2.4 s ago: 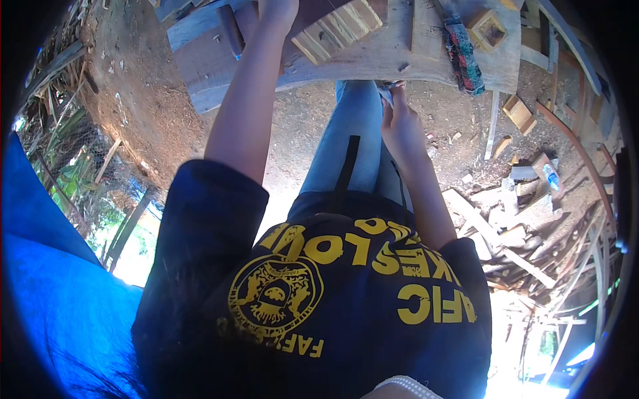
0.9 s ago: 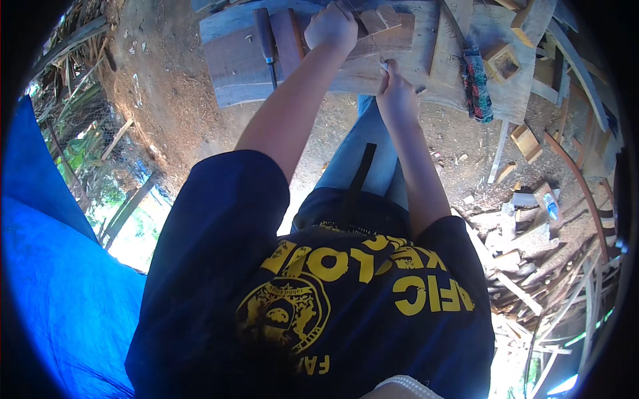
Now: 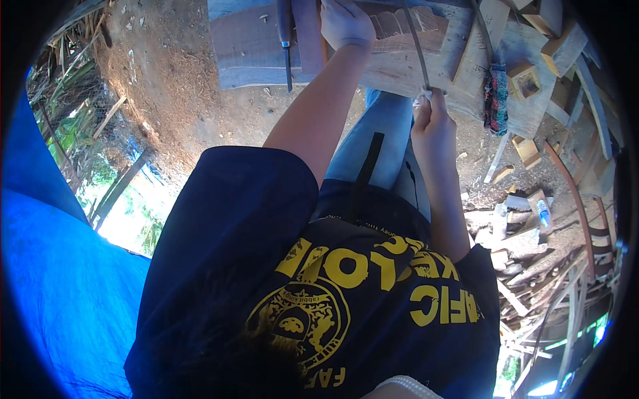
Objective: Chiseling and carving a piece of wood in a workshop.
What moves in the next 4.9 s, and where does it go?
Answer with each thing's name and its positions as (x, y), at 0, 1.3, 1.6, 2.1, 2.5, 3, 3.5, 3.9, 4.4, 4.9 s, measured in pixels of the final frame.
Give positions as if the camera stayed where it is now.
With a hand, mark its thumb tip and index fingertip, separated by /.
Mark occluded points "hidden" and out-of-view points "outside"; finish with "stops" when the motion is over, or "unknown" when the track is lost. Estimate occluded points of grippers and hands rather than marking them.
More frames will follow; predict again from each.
metal file with white cloth-wrapped handle: (421, 58) (416, 61) (412, 51) (406, 40) (494, 137) (515, 342) (539, 361) (447, 292) (461, 297) (432, 310)
left hand: outside outside/(350, 0) outside/(354, 2) outside/(352, 3) outside/(350, 2) outside/(344, 2) outside outside/(341, 1) outside/(346, 3) outside/(351, 4)
right hand: (424, 100)/(426, 94) (423, 108)/(423, 100) (418, 87)/(417, 79) (412, 73)/(412, 66) (443, 157)/(449, 152) (498, 380)/(461, 371) (534, 389)/(501, 392) (547, 393)/(529, 396) unknown

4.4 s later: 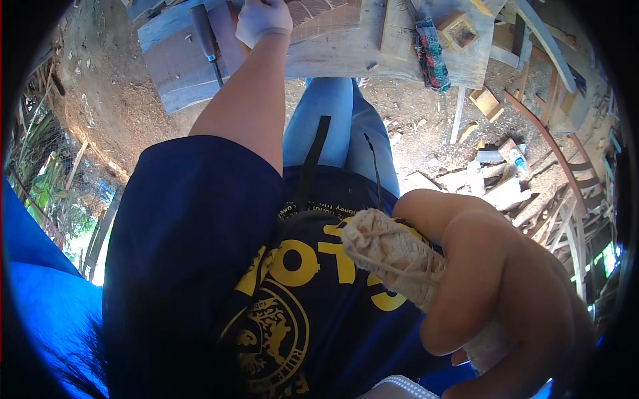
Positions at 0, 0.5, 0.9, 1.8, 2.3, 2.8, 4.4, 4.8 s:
metal file with white cloth-wrapped handle: (404, 264) (373, 283) (355, 249) (337, 36) (339, 39) (341, 42) (343, 59) (334, 47)
curved notched wooden workpiece: (305, 8) (310, 7) (314, 7) stops
left hand: outside/(260, 3) outside/(265, 2) outside/(271, 4) stops
right hand: (541, 372)/(527, 379) (514, 391)/outside (514, 348)/(518, 363) (351, 75)/(356, 66) (349, 71)/(353, 61) (357, 77)/(358, 70) (339, 59)/(348, 57) (341, 65)/(352, 66)

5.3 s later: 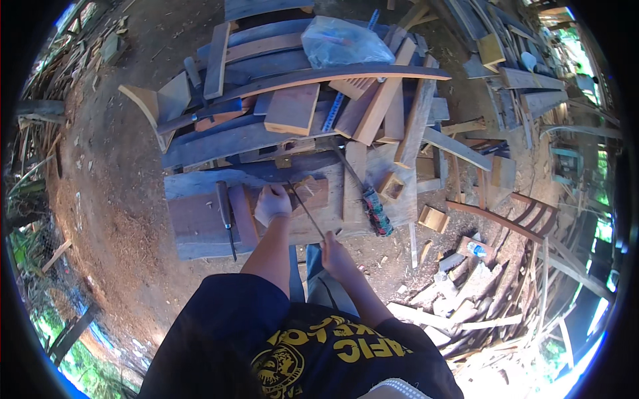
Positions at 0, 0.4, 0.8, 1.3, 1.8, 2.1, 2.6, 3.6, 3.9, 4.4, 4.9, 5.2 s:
metal file with white cloth-wrapped handle: (310, 217) (312, 215) (316, 216) (322, 219) (314, 211) (321, 214) (314, 209) (307, 203) (322, 227) (340, 286) (341, 265) (350, 233)
right hand: (321, 240)/(325, 238) (324, 238)/(326, 236) (326, 234)/(326, 227) (331, 239)/(332, 235) (323, 229)/(323, 226) (334, 236)/(336, 236) (326, 226)/(328, 226) (319, 224)/(321, 222) (333, 258)/(342, 256) (343, 304)/(345, 291) (348, 284)/(353, 280) (347, 270)/(350, 269)

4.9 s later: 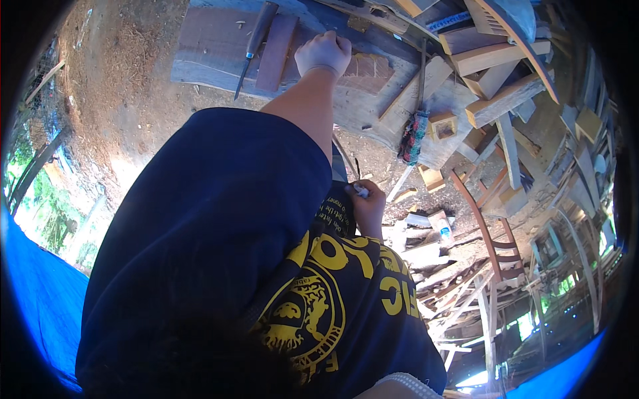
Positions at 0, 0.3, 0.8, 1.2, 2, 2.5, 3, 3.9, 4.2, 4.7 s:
metal file with white cloth-wrapped handle: (348, 164) (381, 138) (377, 80) (373, 61) (375, 68) (381, 95) (388, 104) (383, 76) (378, 85) (377, 65)
right hand: (345, 188)/(351, 186) (355, 173)/(357, 174) (373, 116)/(377, 113) (373, 109)/(375, 103) (380, 110)/(380, 108) (384, 129)/(385, 129) (389, 127)/(390, 124) (384, 120)/(386, 116) (374, 116)/(375, 113) (376, 111)/(378, 104)

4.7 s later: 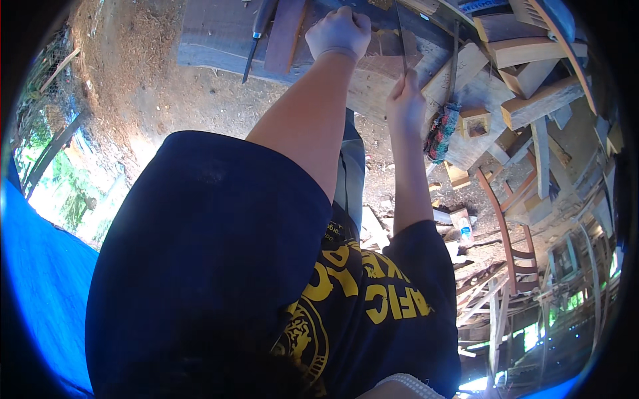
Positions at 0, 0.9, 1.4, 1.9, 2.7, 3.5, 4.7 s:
metal file with white cloth-wrapped handle: (403, 48) (412, 65) (411, 66) (403, 37) (415, 135) (379, 62) (374, 83)
left hand: (355, 16)/(347, 24) (362, 20)/(356, 28) (361, 20)/(355, 27) (357, 20)/(350, 28) (355, 16)/(350, 25) (330, 4)/(333, 11) (336, 7)/(334, 15)
right hand: (401, 100)/(403, 91) (407, 100)/(409, 97) (408, 98)/(410, 93) (404, 97)/(407, 85) (411, 161)/(413, 158) (376, 103)/(380, 101) (372, 114)/(374, 113)

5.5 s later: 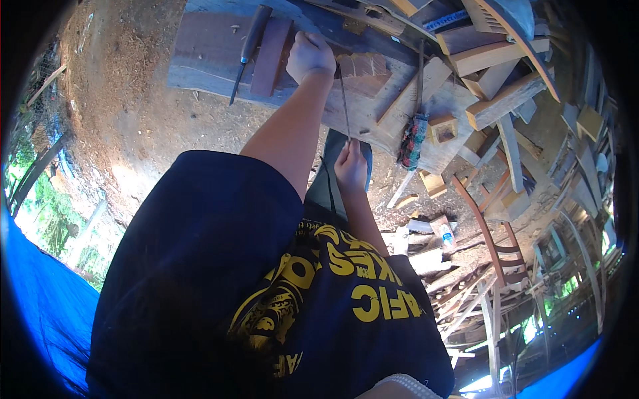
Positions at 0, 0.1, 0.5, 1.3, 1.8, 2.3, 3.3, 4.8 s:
metal file with white cloth-wrapped handle: (345, 108) (343, 94) (343, 106) (345, 101) (353, 127) (330, 129) (320, 144) (331, 101)
right hand: (345, 140)/(347, 136) (343, 129)/(345, 124) (343, 136)/(347, 130) (344, 123)/(346, 118) (352, 158)/(353, 154) (342, 155)/(342, 150) (319, 168)/(323, 161) (329, 128)/(333, 123)

